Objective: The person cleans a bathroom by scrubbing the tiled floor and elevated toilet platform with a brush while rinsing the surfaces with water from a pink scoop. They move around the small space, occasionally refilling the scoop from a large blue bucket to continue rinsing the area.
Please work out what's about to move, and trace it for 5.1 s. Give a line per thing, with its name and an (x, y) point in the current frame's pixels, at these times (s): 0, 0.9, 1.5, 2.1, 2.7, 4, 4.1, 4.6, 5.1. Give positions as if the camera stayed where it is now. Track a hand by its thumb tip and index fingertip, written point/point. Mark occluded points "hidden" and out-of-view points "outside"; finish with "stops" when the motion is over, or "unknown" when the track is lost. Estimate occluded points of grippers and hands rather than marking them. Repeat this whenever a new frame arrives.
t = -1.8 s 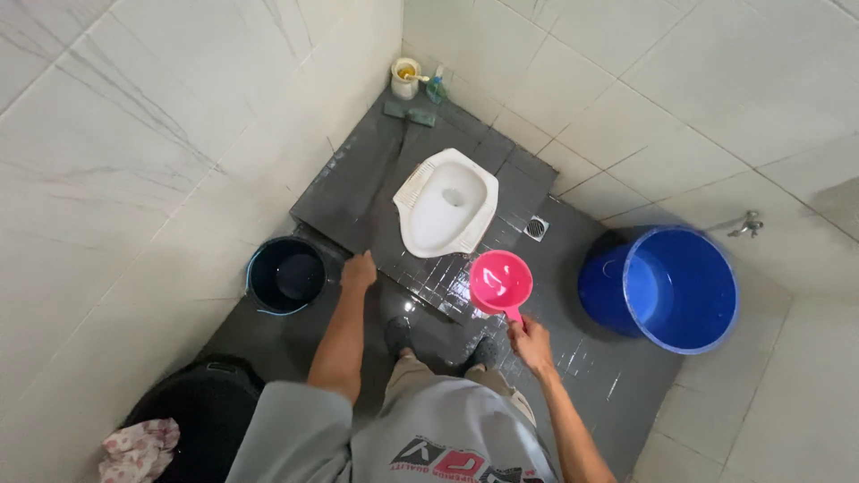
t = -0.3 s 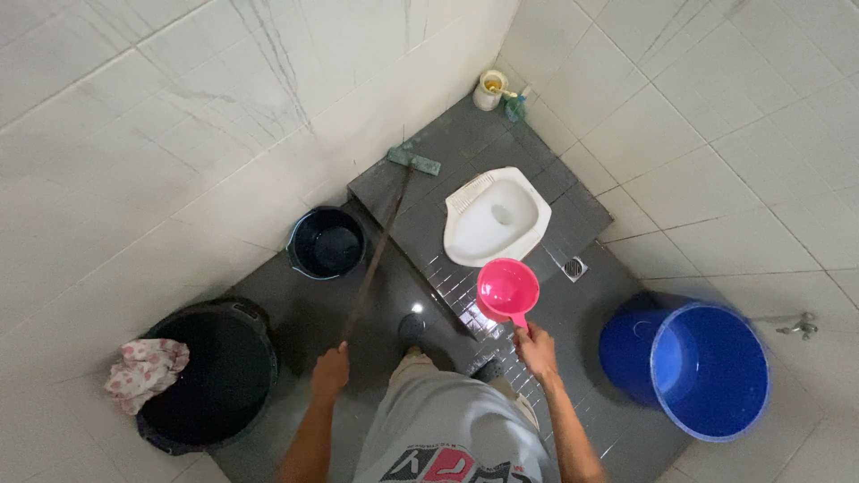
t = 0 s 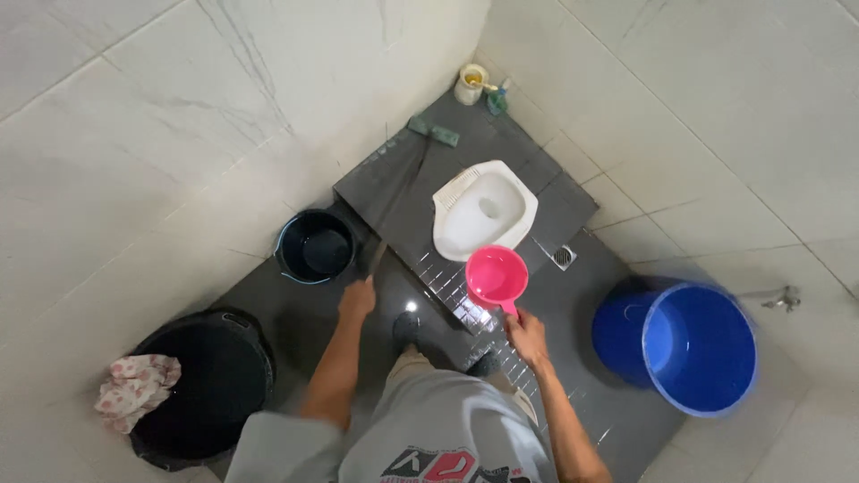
long-handled green floor brush: (397, 204) (380, 278) (380, 290) (391, 282) (411, 252) (441, 199) (431, 222) (444, 192) (433, 212)
pink water scoop: (497, 278) (478, 282) (496, 280) (500, 292) (529, 296) (546, 277) (544, 276) (549, 274) (538, 290)
left hand: (369, 276)/(365, 289) (360, 370)/(355, 390) (362, 395)/(358, 415) (377, 373)/(372, 387) (391, 332)/(383, 341) (404, 269)/(395, 284) (391, 300)/(384, 307) (406, 266)/(396, 282) (390, 287)/(378, 305)
right hand: (511, 315)/(507, 326) (502, 313)/(502, 320) (520, 311)/(520, 320) (523, 319)/(524, 328) (546, 326)/(543, 336) (553, 314)/(546, 322) (552, 314)/(546, 326) (555, 313)/(549, 323) (544, 327)/(539, 336)

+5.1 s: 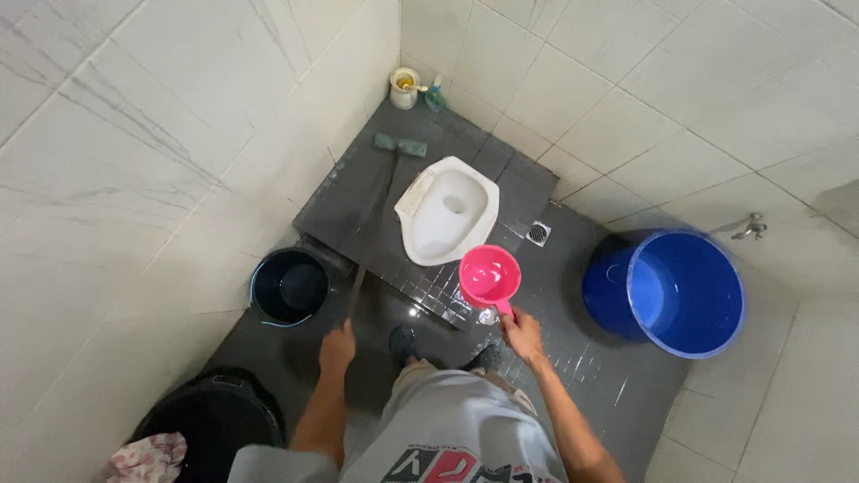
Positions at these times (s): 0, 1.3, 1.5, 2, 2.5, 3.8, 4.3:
long-handled green floor brush: (373, 228) (361, 228) (361, 230) (360, 247) (361, 245) (358, 201) (341, 278)
pink water scoop: (490, 278) (392, 248) (394, 235) (438, 232) (481, 259) (484, 262) (455, 257)
left hand: (349, 313)/(344, 333) (336, 325)/(330, 343) (334, 327)/(334, 345) (334, 348)/(336, 364) (337, 336)/(336, 352) (336, 280)/(331, 293) (312, 373)/(310, 392)
right hand: (504, 312)/(501, 323) (394, 253)/(393, 268) (396, 240)/(394, 255) (444, 250)/(443, 265) (485, 283)/(481, 299) (496, 296)/(490, 303) (470, 290)/(470, 300)

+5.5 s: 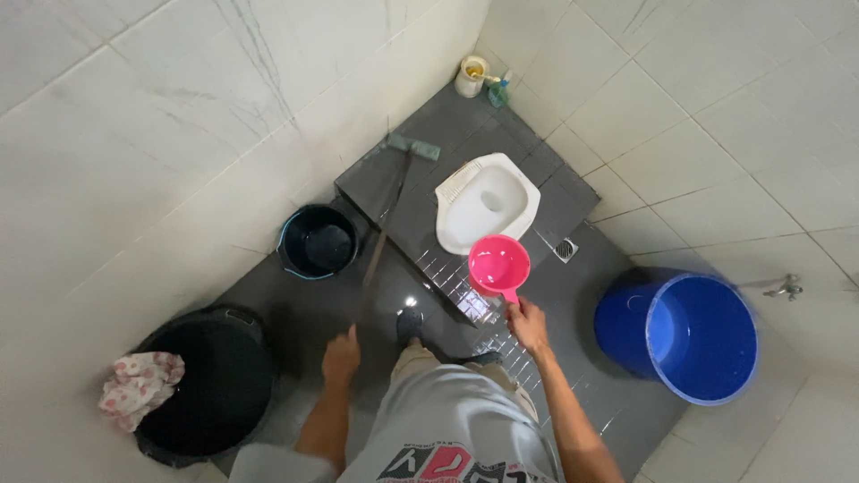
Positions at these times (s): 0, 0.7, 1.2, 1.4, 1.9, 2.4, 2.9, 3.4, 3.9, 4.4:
long-handled green floor brush: (384, 232) (402, 294) (423, 339) (422, 345) (411, 294) (402, 370) (393, 287) (407, 353) (399, 289) (393, 346)
pink water scoop: (498, 267) (522, 285) (552, 325) (557, 338) (580, 354) (559, 376) (541, 363) (557, 380) (551, 376) (551, 369)
left hand: (356, 326)/(350, 337) (379, 388)/(372, 405) (410, 448)/(400, 468) (407, 453)/(395, 468) (401, 384)/(393, 396) (389, 482)/outside (381, 376)/(374, 386) (405, 464)/(397, 474) (397, 368)/(395, 381) (373, 462)/(359, 461)
right hand: (511, 301)/(507, 314) (539, 319)/(537, 328) (573, 357)/(570, 368) (579, 371)/(575, 381) (596, 389)/(592, 401) (577, 410)/(571, 419) (565, 405)/(560, 412) (575, 419)/(572, 428) (574, 415)/(572, 425) (568, 406)/(565, 417)

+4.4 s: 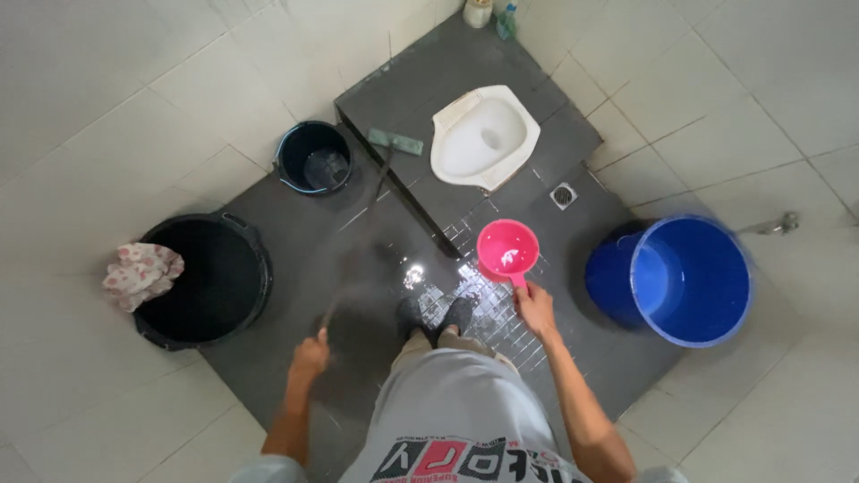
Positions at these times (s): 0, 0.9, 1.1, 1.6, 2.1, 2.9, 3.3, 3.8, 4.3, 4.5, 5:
long-handled green floor brush: (364, 231) (398, 269) (384, 281) (408, 274) (428, 280) (527, 203) (483, 243) (562, 196) (580, 210) (581, 214) (561, 197)
pink water scoop: (507, 251) (505, 255) (519, 266) (537, 271) (569, 255) (599, 275) (605, 277) (626, 249) (682, 256) (698, 259) (706, 258)
left hand: (331, 329)/(319, 329) (314, 333)/(299, 345) (295, 345)/(279, 359) (323, 332)/(306, 345) (351, 344)/(328, 358) (466, 251)/(453, 269) (421, 296)/(405, 310) (511, 246)/(500, 271) (541, 274)/(526, 295) (544, 277)/(527, 297) (524, 260)/(511, 288)
right hand: (518, 286)/(515, 298) (509, 290)/(503, 299) (522, 301)/(515, 311) (541, 305)/(533, 315) (573, 289)/(565, 303) (595, 311)/(586, 320) (599, 310)/(586, 318) (629, 284)/(618, 292) (685, 288)/(677, 297) (699, 291)/(691, 302) (708, 291)/(699, 302)

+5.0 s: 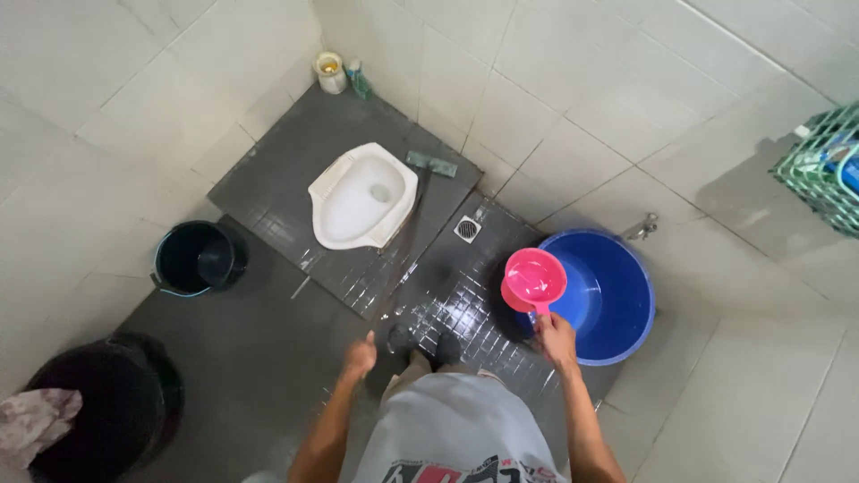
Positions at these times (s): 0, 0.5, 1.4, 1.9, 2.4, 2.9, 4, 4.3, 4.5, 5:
long-handled green floor brush: (403, 246) (410, 202) (408, 190) (409, 192) (413, 218) (400, 216) (407, 179) (407, 178) (406, 178) (406, 186)
pink water scoop: (534, 280) (514, 243) (501, 182) (491, 144) (535, 201) (536, 226) (500, 180) (488, 143) (500, 142) (557, 200)
left hand: (375, 321)/(374, 348) (389, 275)/(384, 293) (403, 288)/(404, 314) (403, 290)/(405, 316) (394, 302)/(386, 324) (379, 300)/(373, 321) (405, 271)/(403, 295) (405, 271)/(401, 294) (401, 267)/(398, 291) (394, 266)/(389, 287)
right hand: (541, 313)/(537, 326) (522, 273)/(519, 285) (504, 192)/(503, 205) (498, 157)/(495, 170) (537, 211)/(535, 228) (540, 243)/(535, 254) (498, 200)/(502, 205) (490, 151)/(489, 162) (506, 153)/(504, 164) (555, 208)/(551, 221)

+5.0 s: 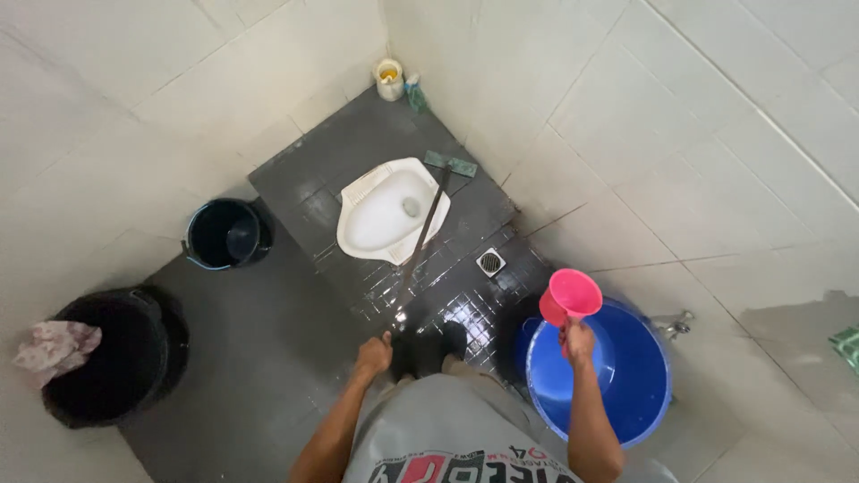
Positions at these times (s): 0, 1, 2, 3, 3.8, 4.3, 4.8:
long-handled green floor brush: (420, 244) (417, 240) (423, 283) (399, 308) (380, 360) (402, 365) (369, 432)
pink water scoop: (572, 298) (562, 307) (514, 300) (493, 326) (482, 354) (505, 431) (510, 465)
left hand: (390, 326)/(381, 343) (376, 305)/(368, 316) (371, 351)/(363, 362) (339, 384)/(329, 388) (313, 438)/(305, 443) (353, 446)/(343, 449) outside
right hand: (567, 305)/(560, 318) (559, 321)/(551, 331) (518, 326)/(513, 336) (498, 354)/(494, 366) (488, 383)/(483, 394) (509, 463)/(504, 473) outside

